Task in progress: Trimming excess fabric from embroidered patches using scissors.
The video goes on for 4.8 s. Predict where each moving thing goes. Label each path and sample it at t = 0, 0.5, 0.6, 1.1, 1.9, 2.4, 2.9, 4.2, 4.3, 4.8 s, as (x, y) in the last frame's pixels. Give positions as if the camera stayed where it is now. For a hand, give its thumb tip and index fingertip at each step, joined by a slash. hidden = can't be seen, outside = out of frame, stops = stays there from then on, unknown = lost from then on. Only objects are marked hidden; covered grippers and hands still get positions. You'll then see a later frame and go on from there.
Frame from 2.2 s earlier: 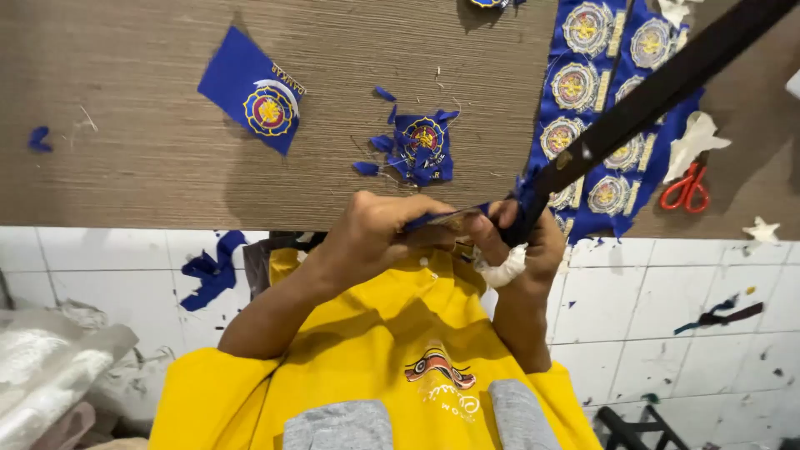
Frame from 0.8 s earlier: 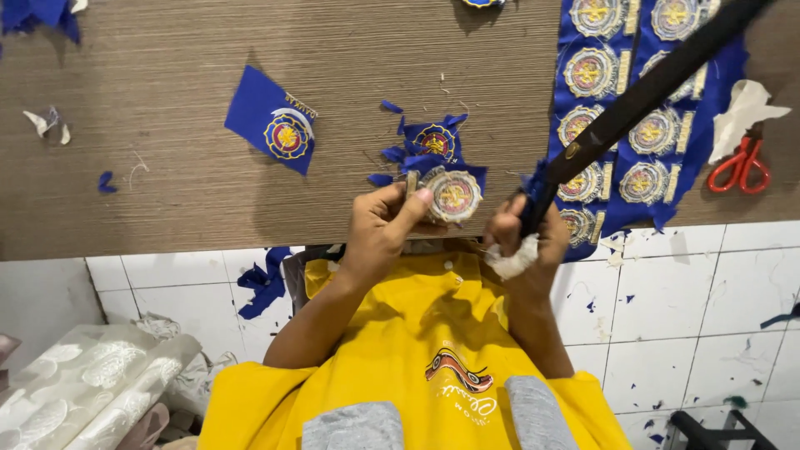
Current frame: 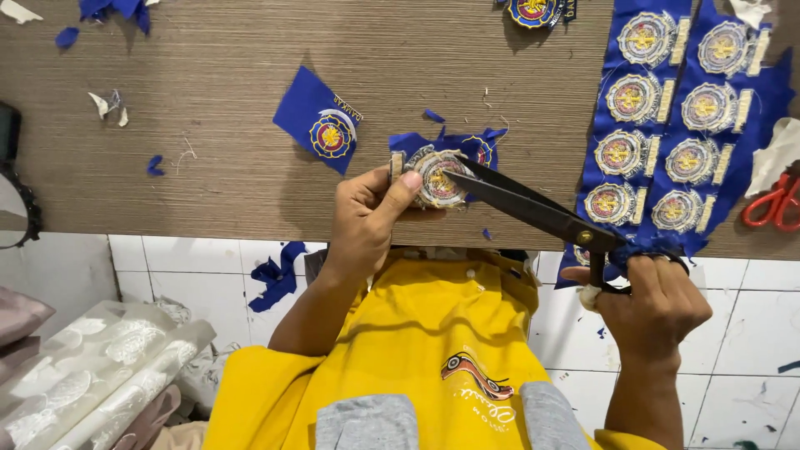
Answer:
large black tailor scissors: (569, 229) (563, 228) (564, 226) (579, 228) (579, 208) (649, 138) (643, 137) (627, 136) (626, 136) (617, 132)
embroidered patch with pale backing and blue edges: (436, 175) (441, 180) (443, 180) (439, 176) (446, 183) (479, 213) (489, 206) (483, 203) (481, 202) (476, 199)
left hand: (414, 177)/(432, 177) (416, 182)/(433, 185) (417, 182)/(436, 184) (436, 191)/(439, 179) (445, 213)/(440, 193) (496, 246)/(491, 211) (460, 178)/(464, 173) (477, 214)/(473, 206) (413, 177)/(444, 171) (387, 158)/(408, 160)
right hand: (562, 271)/(634, 289) (556, 264)/(631, 282) (557, 272)/(634, 279) (572, 268)/(647, 284) (561, 257)/(607, 268) (511, 216)/(538, 221) (518, 214)/(538, 221) (507, 208)/(526, 215) stops

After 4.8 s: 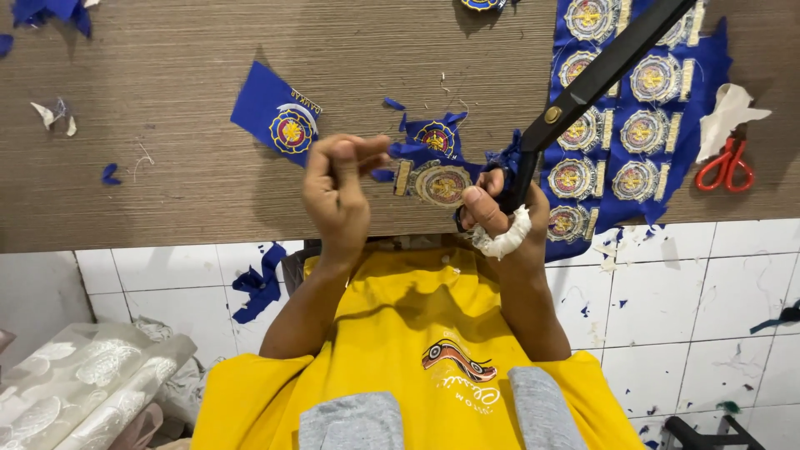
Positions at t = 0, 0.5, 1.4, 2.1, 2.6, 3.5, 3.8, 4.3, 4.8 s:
large black tailor scissors: (565, 105) (565, 103) (557, 107) (488, 181) (467, 193) (608, 135) (607, 140) (612, 140) (509, 231)
embroidered patch with pale backing and blue edges: (439, 183) (441, 179) (436, 181) (371, 122) (351, 113) (457, 206) (459, 203) (439, 201) (408, 184)
left hand: (343, 145)/(365, 146) (384, 163)/(390, 166) (399, 167)/(420, 170) (360, 148)/(342, 128) (346, 152)/(323, 128) (444, 232)/(413, 177) (377, 164)/(395, 154) (441, 206)/(432, 195) (430, 209)/(411, 185)
right hand: (469, 189)/(487, 191) (467, 183)/(485, 185) (459, 186)/(474, 189) (461, 255)/(497, 225) (519, 237)/(507, 243) (484, 212)/(516, 210) (482, 208)/(507, 216) (481, 192)/(506, 203) (526, 330)/(494, 282)

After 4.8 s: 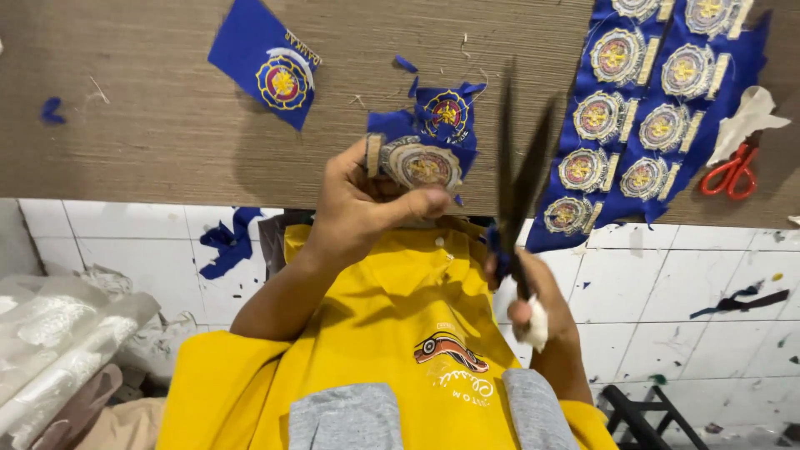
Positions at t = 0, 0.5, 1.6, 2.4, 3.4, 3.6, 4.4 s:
large black tailor scissors: (512, 219) (486, 245) (483, 236) (489, 218) (493, 214) (493, 213) (493, 225)
embroidered patch with pale backing and blue edges: (420, 161) (425, 167) (427, 164) (450, 184) (451, 176) (447, 177) (437, 181)
left hand: (443, 193)/(422, 163) (446, 192)/(430, 155) (443, 194)/(435, 162) (469, 201)/(462, 196) (471, 195)/(472, 202) (468, 197)/(463, 203) (449, 211)/(435, 210)
right hand: (521, 325)/(488, 269) (509, 352)/(484, 315) (503, 331)/(491, 310) (498, 329)/(469, 290) (487, 317)/(474, 287) (490, 319)/(478, 288) (504, 330)/(497, 301)

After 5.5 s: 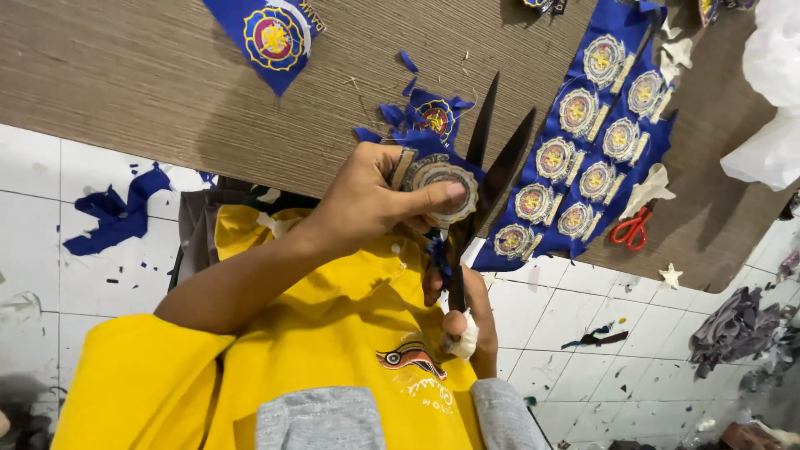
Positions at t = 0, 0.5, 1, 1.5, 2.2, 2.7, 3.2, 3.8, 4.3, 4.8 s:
large black tailor scissors: (466, 225) (467, 230) (463, 239) (464, 232) (468, 209) (454, 225) (447, 230) (439, 221) (443, 215) (447, 215)
embroidered patch with pale backing and blue edges: (441, 188) (435, 179) (428, 171) (437, 174) (436, 195) (403, 104) (426, 126) (424, 120) (419, 135) (419, 136)
left hand: (459, 191)/(440, 197) (456, 195)/(426, 196) (436, 196)/(411, 191) (460, 187)/(415, 193) (460, 204)/(446, 190) (427, 148)/(388, 75) (436, 162)/(421, 151) (430, 153)/(424, 136) (428, 164)/(421, 161) (427, 164)/(415, 169)
right hand: (462, 326)/(436, 294) (473, 336)/(448, 299) (468, 334)/(450, 305) (470, 337)/(438, 297) (450, 294)/(442, 282) (466, 322)/(433, 287) (466, 329)/(431, 293) (454, 324)/(419, 286) (458, 323)/(426, 289) (458, 321)/(431, 292)

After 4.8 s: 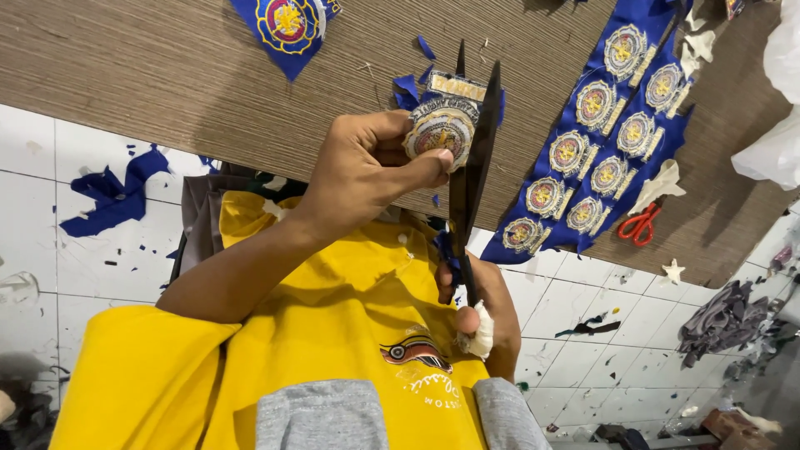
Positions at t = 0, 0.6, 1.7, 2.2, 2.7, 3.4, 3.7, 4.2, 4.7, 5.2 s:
large black tailor scissors: (464, 210) (461, 208) (474, 212) (476, 207) (479, 205) (477, 213) (474, 219) (466, 221) (481, 227) (481, 223)
embroidered patch with pale backing and blue edges: (442, 130) (440, 126) (451, 153) (453, 149) (455, 152) (445, 158) (445, 157) (448, 147) (473, 176) (466, 174)
left hand: (449, 160)/(436, 164) (450, 155)/(449, 150) (464, 179)/(447, 176) (467, 178)/(450, 177) (465, 179)/(462, 168) (453, 188)/(454, 178) (446, 190)/(439, 188) (465, 158)/(416, 165) (478, 189)/(478, 168) (475, 183)/(442, 183)
right hand: (476, 319)/(443, 287) (482, 322)/(442, 289) (486, 326)/(442, 280) (485, 327)/(445, 281) (478, 322)/(446, 278) (478, 330)/(453, 289) (475, 335)/(456, 299) (466, 335)/(449, 302) (472, 330)/(443, 286) (473, 333)/(445, 289)

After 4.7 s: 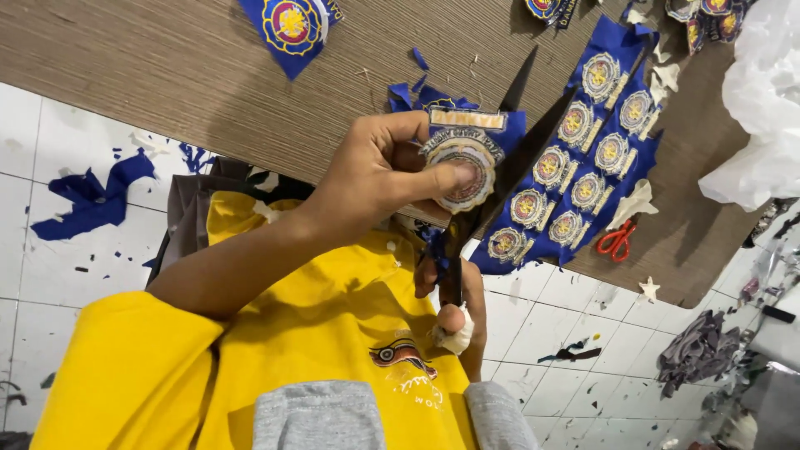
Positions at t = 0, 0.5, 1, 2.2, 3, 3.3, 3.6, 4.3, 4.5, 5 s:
large black tailor scissors: (468, 222) (468, 218) (464, 204) (457, 230) (454, 231) (453, 230) (453, 238) (455, 238) (460, 234) (467, 206)
embroidered patch with pale backing and blue edges: (461, 165) (456, 161) (446, 138) (499, 203) (487, 210) (491, 206) (486, 215) (472, 217) (468, 205) (445, 165)
left hand: (466, 176)/(467, 159) (463, 169)/(433, 170) (458, 154)/(447, 134) (476, 183)/(437, 187) (470, 189)/(461, 182) (470, 193)/(466, 179) (465, 192)/(464, 182) (460, 194)/(463, 181) (460, 178)/(461, 160) (447, 162)/(459, 141)
right hand: (458, 319)/(429, 282) (458, 320)/(431, 286) (455, 308)/(432, 281) (473, 326)/(423, 285) (466, 316)/(428, 281) (461, 312)/(427, 276) (475, 338)/(429, 287) (471, 316)/(438, 290) (464, 303)/(441, 264) (424, 282)/(447, 260)

